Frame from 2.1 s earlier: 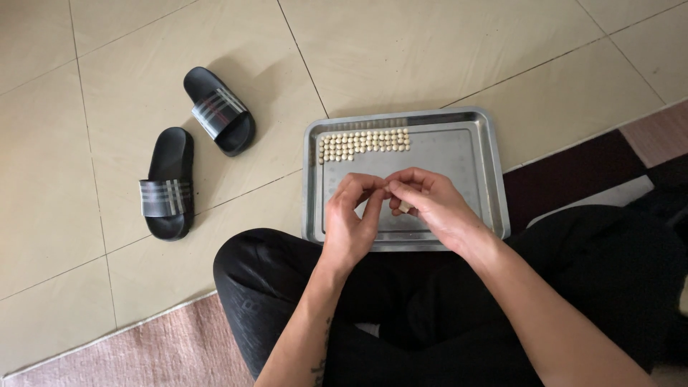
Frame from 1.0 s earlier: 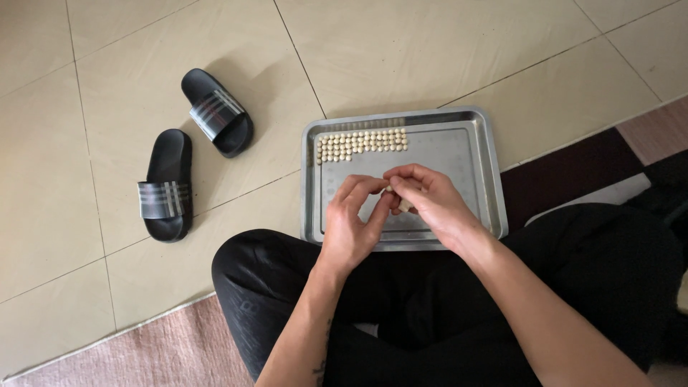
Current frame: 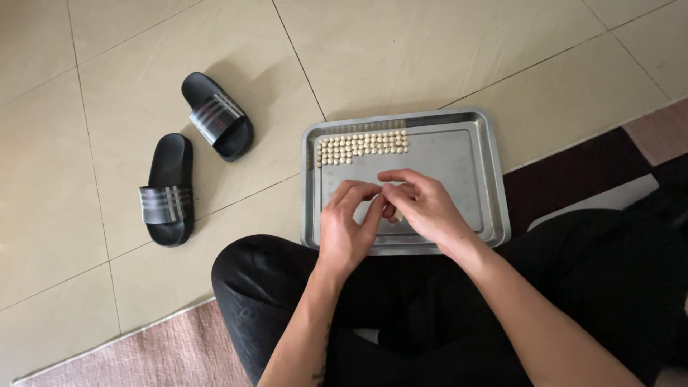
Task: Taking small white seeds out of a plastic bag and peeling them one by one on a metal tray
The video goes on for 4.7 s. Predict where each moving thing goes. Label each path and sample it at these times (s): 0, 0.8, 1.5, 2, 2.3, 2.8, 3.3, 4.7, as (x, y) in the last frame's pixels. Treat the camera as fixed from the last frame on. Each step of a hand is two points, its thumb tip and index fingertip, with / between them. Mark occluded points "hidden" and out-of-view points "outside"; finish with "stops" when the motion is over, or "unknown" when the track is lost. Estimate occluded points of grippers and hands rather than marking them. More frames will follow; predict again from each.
pale dough-like lump: (399, 214) (408, 164) (405, 166) (393, 179) (385, 191) (385, 191) (392, 189) hidden
left hand: (382, 197)/(381, 189) (352, 170)/(352, 164) (351, 170)/(352, 164) (375, 175)/(374, 164) (383, 199)/(380, 190) (374, 194)/(373, 194) (359, 185)/(357, 173) (376, 194)/(376, 186)
right hand: (384, 189)/(379, 179) (415, 156)/(407, 158) (412, 158)/(405, 160) (400, 176)/(394, 164) (386, 194)/(376, 178) (382, 195)/(377, 196) (383, 192)/(378, 190) (387, 195)/(382, 190)

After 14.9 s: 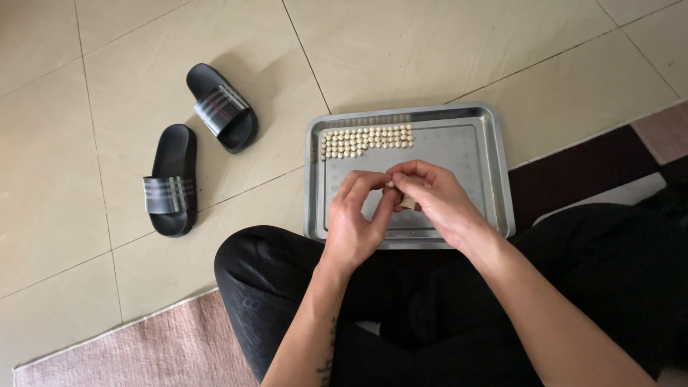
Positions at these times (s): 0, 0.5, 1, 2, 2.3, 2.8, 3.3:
pale dough-like lump: (407, 202) (407, 202) (409, 204) (414, 187) (414, 186) (423, 173) (399, 189)
small white seed-like ball: (389, 184) (390, 179) hidden hidden hidden hidden (372, 150)
left hand: (392, 191)/(391, 180) (391, 188)/(389, 180) (388, 188)/(389, 181) (360, 157)/(360, 153) (360, 153)/(359, 153) (362, 155)/(361, 152) (397, 196)/(393, 187)
right hand: (394, 177)/(388, 177) (396, 179)/(390, 170) (391, 181)/(388, 169) (408, 157)/(401, 161) (408, 157)/(399, 160) (435, 144)/(422, 147) (404, 175)/(390, 159)

